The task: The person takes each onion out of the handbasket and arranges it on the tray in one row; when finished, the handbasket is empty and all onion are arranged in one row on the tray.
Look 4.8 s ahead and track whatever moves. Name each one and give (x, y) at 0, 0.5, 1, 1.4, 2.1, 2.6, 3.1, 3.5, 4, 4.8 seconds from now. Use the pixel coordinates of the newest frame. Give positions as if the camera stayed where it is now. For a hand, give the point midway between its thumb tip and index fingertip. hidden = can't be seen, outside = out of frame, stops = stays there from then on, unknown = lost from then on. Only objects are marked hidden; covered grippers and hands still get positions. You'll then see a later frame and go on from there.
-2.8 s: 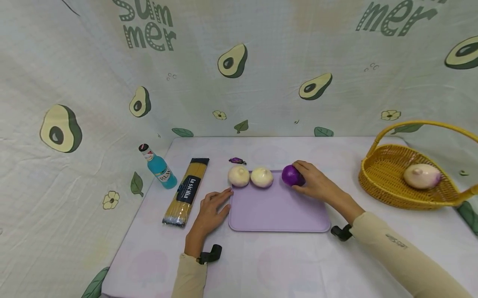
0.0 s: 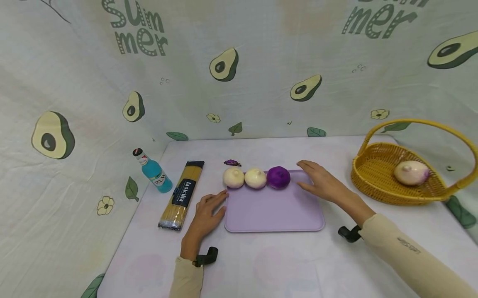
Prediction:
right hand: (302, 175) (309, 176) (318, 175) (323, 176) (336, 175) (342, 175) (349, 174) (354, 174) (360, 173) (371, 173)

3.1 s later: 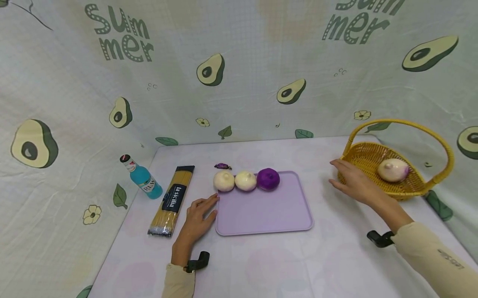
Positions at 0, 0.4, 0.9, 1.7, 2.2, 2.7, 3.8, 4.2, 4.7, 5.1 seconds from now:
right hand: (335, 173) (339, 172) (345, 172) (355, 171) (359, 168) (365, 168) (379, 166) (387, 165) (395, 165) (393, 166)

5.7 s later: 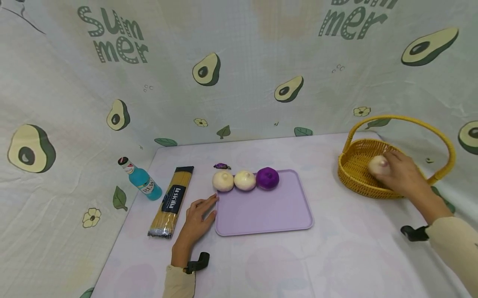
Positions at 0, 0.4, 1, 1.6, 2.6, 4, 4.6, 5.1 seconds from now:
white onion with purple blush: (381, 166) (374, 164) (365, 161) (359, 159) (343, 161) (319, 165) (312, 167) (307, 169)
right hand: (387, 163) (378, 162) (371, 160) (363, 159) (345, 161) (323, 165) (315, 166) (310, 168)

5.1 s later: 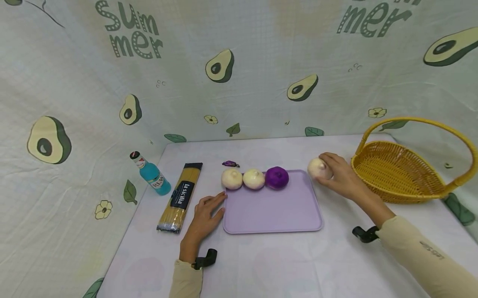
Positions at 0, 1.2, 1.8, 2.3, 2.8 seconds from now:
white onion with purple blush: (320, 170) (310, 173) (305, 175) (301, 176) (299, 177)
right hand: (322, 169) (312, 172) (307, 175) (303, 176) (302, 176)

